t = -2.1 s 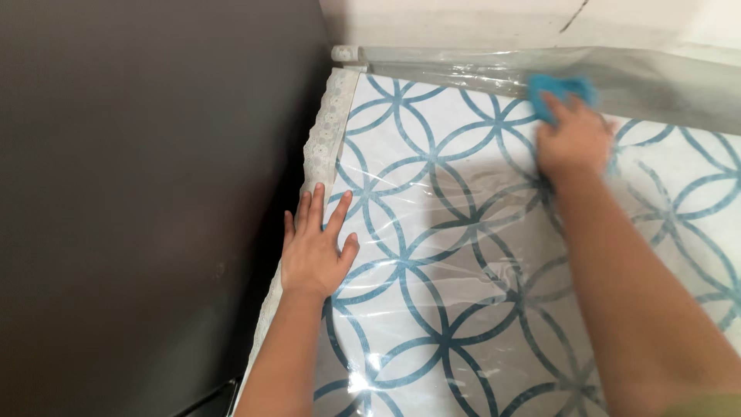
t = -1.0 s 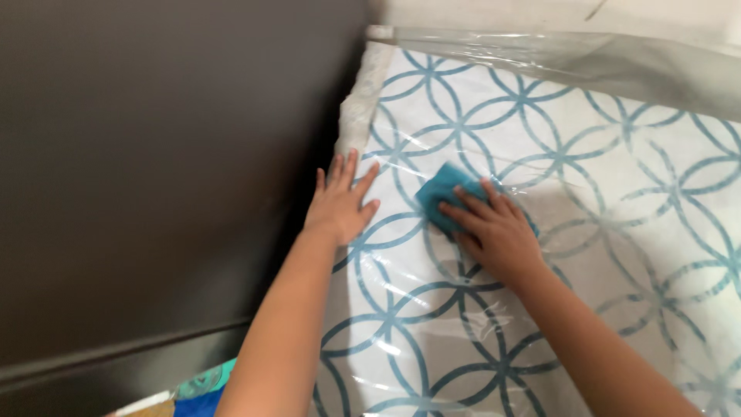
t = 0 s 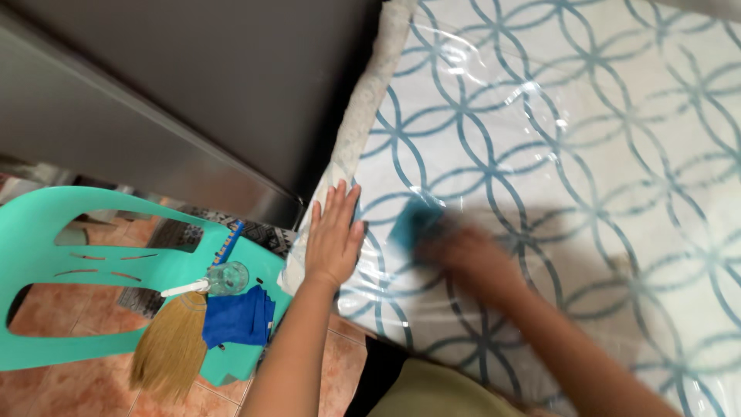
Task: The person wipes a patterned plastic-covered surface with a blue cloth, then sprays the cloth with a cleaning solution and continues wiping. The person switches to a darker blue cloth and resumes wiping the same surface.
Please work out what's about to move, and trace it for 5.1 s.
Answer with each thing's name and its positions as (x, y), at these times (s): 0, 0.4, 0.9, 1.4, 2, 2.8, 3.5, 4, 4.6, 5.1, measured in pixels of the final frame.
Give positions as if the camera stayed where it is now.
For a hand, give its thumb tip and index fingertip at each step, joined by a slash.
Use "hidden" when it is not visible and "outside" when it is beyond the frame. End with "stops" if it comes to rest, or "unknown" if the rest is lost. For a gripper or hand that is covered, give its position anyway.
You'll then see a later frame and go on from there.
teal cleaning cloth: (421, 229) (409, 298) (603, 331) outside (710, 338) (561, 414) outside outside outside outside
left hand: (361, 220)/(355, 187) (388, 217)/(396, 194) (461, 272)/(466, 228) (584, 352)/(599, 312) (543, 348)/(547, 301) (582, 376)/(558, 301) (548, 372)/(554, 319) (557, 367)/(576, 319) (594, 385)/(602, 330) (633, 348)/(624, 332)
right hand: (440, 260)/(422, 244) (417, 327)/(396, 311) (581, 362)/(575, 341) (699, 394)/(731, 362) (656, 340)/(683, 312) outside outside outside outside outside

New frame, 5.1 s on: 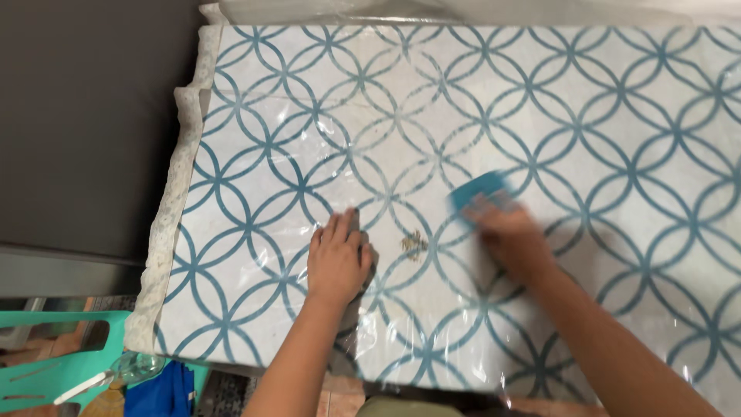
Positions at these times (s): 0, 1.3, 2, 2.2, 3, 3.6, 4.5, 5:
teal cleaning cloth: (484, 200) (390, 115) (365, 55) (401, 20) (458, 24) (414, 102) (496, 186) (501, 275)
left hand: (367, 245)/(360, 236) (357, 96)/(350, 82) (354, 84)/(334, 65) (353, 88)/(339, 64) (351, 88)/(345, 62) (357, 95)/(351, 67) (433, 243)/(435, 210) (435, 314)/(437, 282)
right hand: (475, 228)/(460, 212) (381, 148)/(376, 134) (352, 80)/(341, 61) (383, 43)/(381, 23) (449, 54)/(446, 41) (415, 128)/(400, 109) (475, 218)/(470, 200) (495, 314)/(480, 291)

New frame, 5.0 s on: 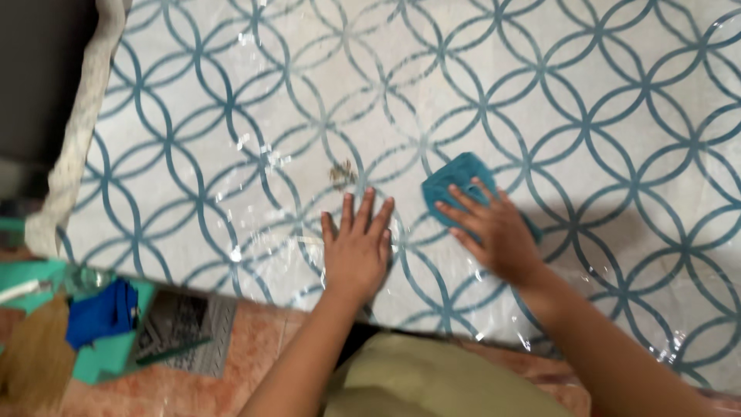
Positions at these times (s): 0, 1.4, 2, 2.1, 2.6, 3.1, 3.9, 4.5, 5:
teal cleaning cloth: (463, 193) (312, 318) (121, 320) (109, 316) (134, 298) (119, 293) (77, 301) (61, 308) (53, 320)
clear spray bottle with white trigger: (76, 281) (76, 281) (76, 281) (76, 281) (79, 305) (54, 321) outside outside outside
left hand: (386, 234)/(390, 200) (239, 323)/(240, 296) (103, 347)/(81, 337) (103, 335)/(80, 328) (121, 298)/(63, 311) (80, 303)/(63, 293) outside/(18, 351) (1, 373)/(23, 357) outside/(6, 368)
right hand: (453, 236)/(439, 210) (317, 335)/(306, 307) (116, 297)/(116, 301) (109, 295)/(109, 304) (127, 278)/(132, 279) (110, 273)/(117, 272) (62, 273)/(70, 289) (37, 281)/(55, 286) (29, 296)/(46, 298)

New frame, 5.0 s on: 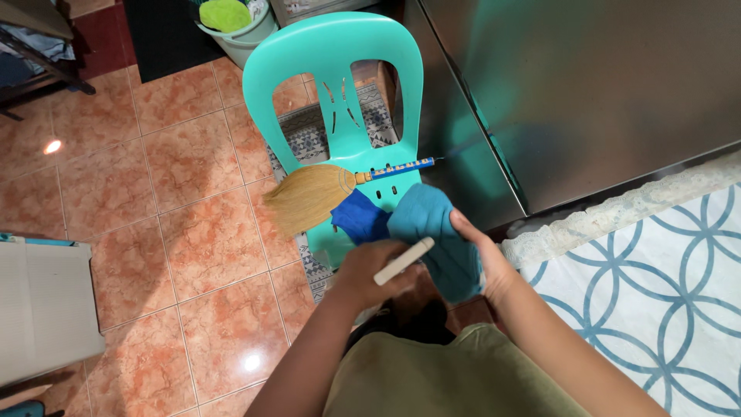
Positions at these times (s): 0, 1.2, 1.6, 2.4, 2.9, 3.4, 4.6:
teal cleaning cloth: (438, 239) (417, 235) (416, 242) (436, 239) (440, 229) (437, 231) outside
clear spray bottle with white trigger: (396, 273) (363, 270) (361, 265) (394, 255) (385, 183) (392, 179) (466, 202)
left hand: (417, 274)/(410, 262) (384, 275)/(377, 262) (380, 263)/(373, 254) (408, 258)/(408, 242) (401, 180)/(381, 160) (397, 194)/(373, 162) outside
right hand: (455, 213)/(435, 207) (432, 207)/(411, 215) (429, 217)/(408, 213) (452, 217)/(439, 211) (455, 213)/(445, 209) (453, 215)/(441, 209) outside

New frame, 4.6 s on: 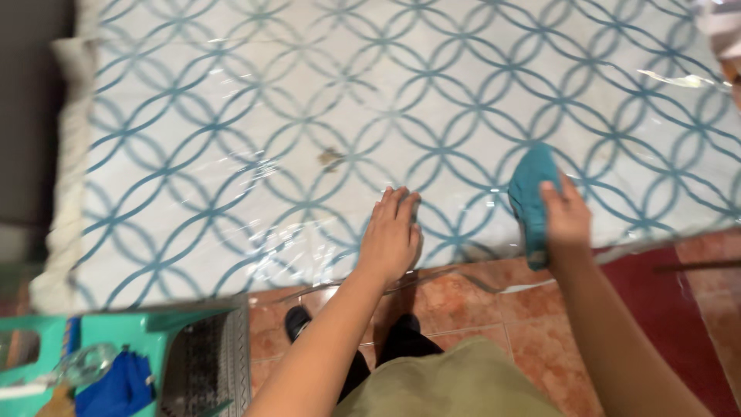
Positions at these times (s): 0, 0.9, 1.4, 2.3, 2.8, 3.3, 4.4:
teal cleaning cloth: (533, 199) (549, 231) (720, 247) (712, 250) (604, 211) (597, 173) outside
left hand: (415, 226)/(414, 196) (514, 231)/(494, 199) (583, 254)/(555, 222) (629, 274)/(595, 241) (592, 212)/(565, 186) (567, 152)/(533, 144) (531, 84)/(503, 64)
right hand: (544, 185)/(541, 168) (545, 258)/(535, 229) (720, 262)/(703, 266) (722, 279)/(697, 256) (634, 236)/(613, 229) (618, 198)/(595, 191) (528, 23)/(511, 10)

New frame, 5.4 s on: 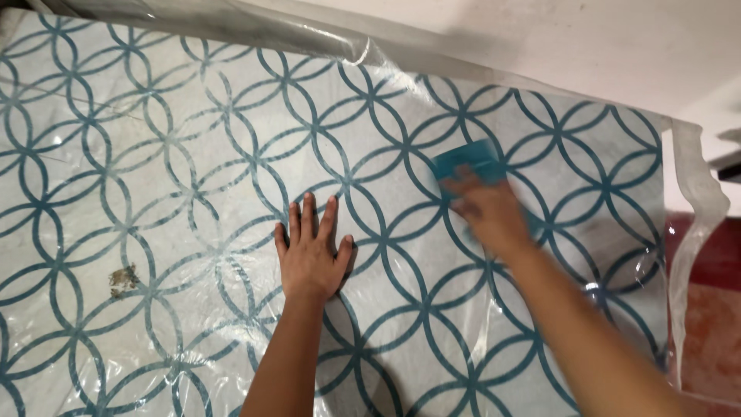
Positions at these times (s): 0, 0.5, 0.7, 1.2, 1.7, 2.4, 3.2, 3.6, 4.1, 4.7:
teal cleaning cloth: (475, 174) (521, 298) outside outside outside outside outside outside outside outside
clear plastic table cover with lace trim: (272, 232) (272, 232) (272, 232) (272, 232) (272, 232) (272, 232) (358, 236) (343, 258) (389, 294) (437, 377)
left hand: (347, 238)/(331, 199) (364, 274)/(364, 233) (362, 284)/(363, 245) outside/(402, 390) outside outside outside outside outside outside
right hand: (459, 215)/(445, 199) (489, 302)/(474, 275) outside/(434, 398) outside outside outside (572, 394)/(557, 344) (563, 382)/(544, 327) (551, 400)/(533, 343) outside

